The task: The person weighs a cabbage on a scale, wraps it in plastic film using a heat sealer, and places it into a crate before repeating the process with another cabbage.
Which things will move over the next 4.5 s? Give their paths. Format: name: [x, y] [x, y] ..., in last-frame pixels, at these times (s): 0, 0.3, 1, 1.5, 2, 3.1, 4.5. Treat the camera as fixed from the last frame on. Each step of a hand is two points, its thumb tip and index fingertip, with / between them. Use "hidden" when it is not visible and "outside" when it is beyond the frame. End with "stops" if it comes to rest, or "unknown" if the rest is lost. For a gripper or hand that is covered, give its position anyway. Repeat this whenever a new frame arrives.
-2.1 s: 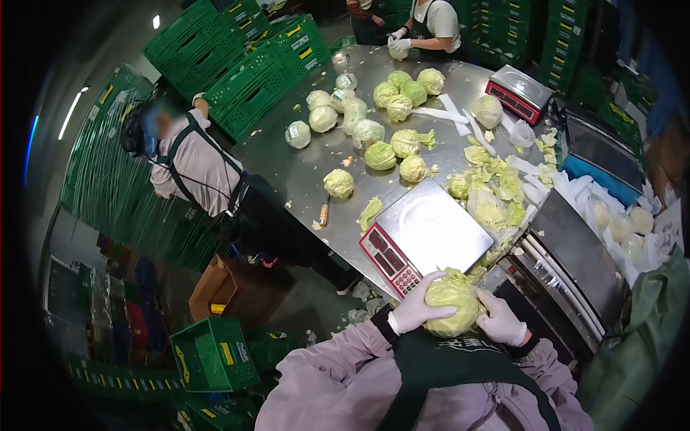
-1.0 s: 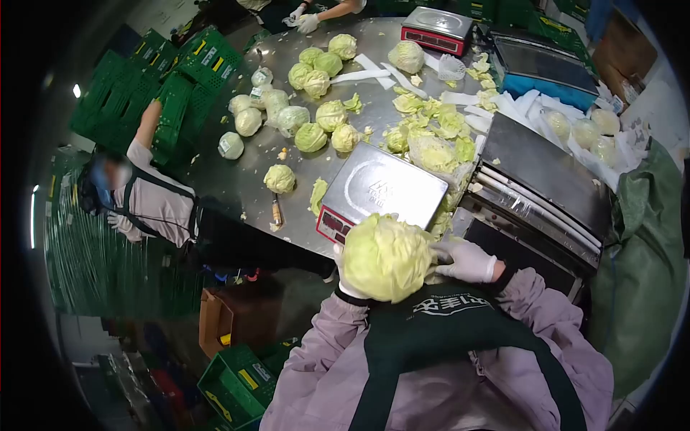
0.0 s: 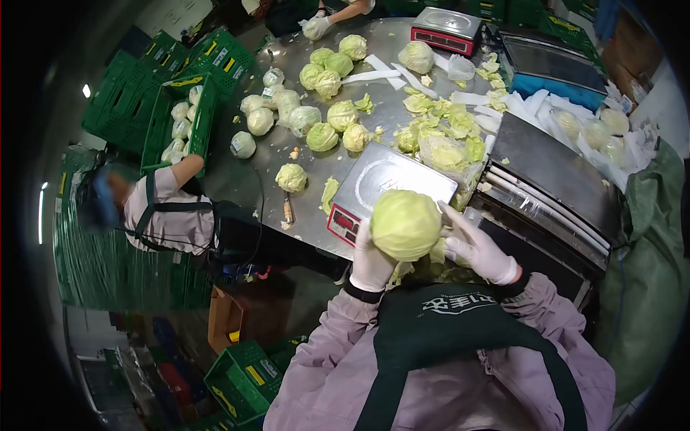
large pale green cabbage: [405, 224] [444, 224] [456, 232] [458, 232] [440, 252] [444, 272] [434, 252]
left hand: [362, 220]/[395, 202] [396, 230]/[408, 207] [437, 250]/[437, 211] [426, 229]/[440, 211] [409, 231]/[434, 222] [436, 252]/[446, 237] [417, 230]/[430, 226]
right hand: [447, 243]/[442, 211] [483, 212]/[451, 206] [473, 215]/[458, 205] [474, 218]/[458, 203] [467, 237]/[448, 218] [478, 266]/[481, 261] [476, 256]/[471, 229]

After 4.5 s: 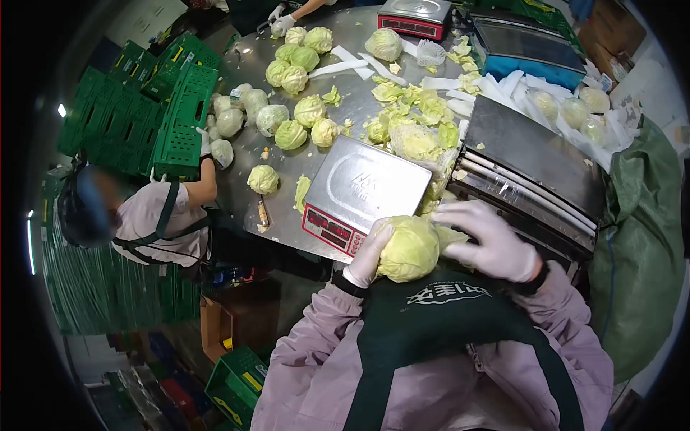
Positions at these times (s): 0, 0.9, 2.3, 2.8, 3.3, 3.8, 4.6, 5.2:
large pale green cabbage: [406, 249] [380, 216] [393, 232] [390, 212] [389, 214] [386, 212] [387, 215] [385, 221]
left hand: [389, 226]/[402, 220] [338, 207]/[375, 195] [370, 234]/[394, 204] [369, 211]/[382, 188] [379, 212]/[379, 187] [367, 205]/[375, 189] [349, 207]/[379, 190] [345, 214]/[384, 201]
right hand: [450, 252]/[443, 224] [455, 258]/[449, 232] [464, 265]/[460, 260] [423, 245]/[411, 217] [421, 235]/[418, 224] [416, 258]/[418, 248] [417, 239]/[411, 204] [436, 226]/[425, 198]

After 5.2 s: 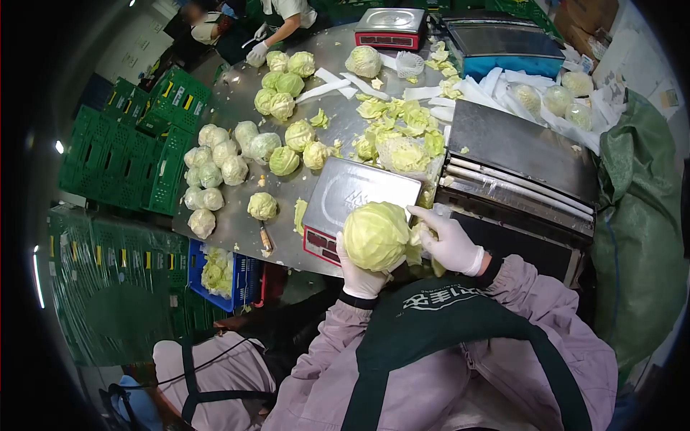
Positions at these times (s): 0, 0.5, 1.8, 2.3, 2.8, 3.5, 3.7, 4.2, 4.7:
large pale green cabbage: [376, 236] [377, 237] [384, 251] [380, 254] [399, 261] [396, 270] [397, 272] [390, 275] [362, 260]
left hand: [337, 234]/[374, 217] [342, 235]/[383, 223] [353, 239]/[397, 231] [341, 247]/[380, 228] [355, 257]/[381, 235] [375, 269]/[385, 249] [377, 274]/[383, 252] [365, 274]/[378, 253] [339, 253]/[370, 240]
right hand: [425, 235]/[410, 210] [416, 235]/[409, 210] [407, 230]/[406, 219] [432, 253]/[427, 241] [424, 286]/[409, 239] [426, 284]/[418, 243] [430, 282]/[417, 242] [425, 275]/[410, 243] [424, 170]/[433, 131]

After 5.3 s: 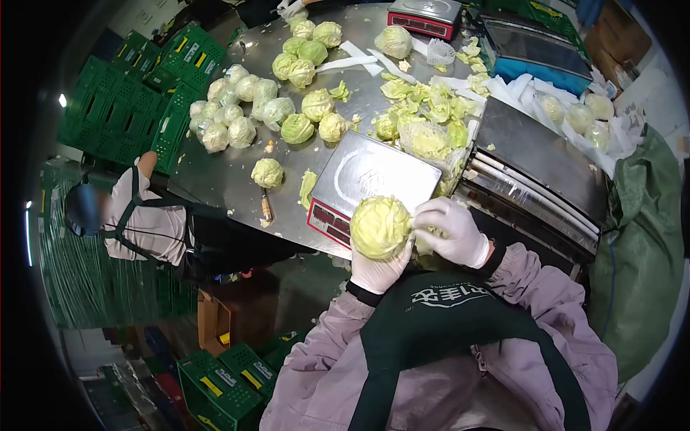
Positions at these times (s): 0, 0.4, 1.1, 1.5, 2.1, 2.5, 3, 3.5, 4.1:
large pale green cabbage: [381, 226] [386, 228] [349, 239] [344, 251] [387, 260] [389, 251] [385, 195] [392, 207] [392, 207]
left hand: [359, 224]/[391, 212] [360, 222]/[394, 211] [330, 237]/[362, 225] [319, 244]/[343, 228] [357, 243]/[388, 235] [347, 228]/[388, 220] [355, 180]/[372, 203] [279, 200]/[300, 201] [309, 230]/[326, 229]
right hand: [417, 237]/[414, 225] [414, 235]/[411, 227] [457, 259]/[446, 234] [428, 241]/[423, 237] [409, 262]/[409, 251] [428, 206]/[429, 206] [388, 200]/[399, 180] [406, 215]/[411, 192] [427, 251]/[427, 240]

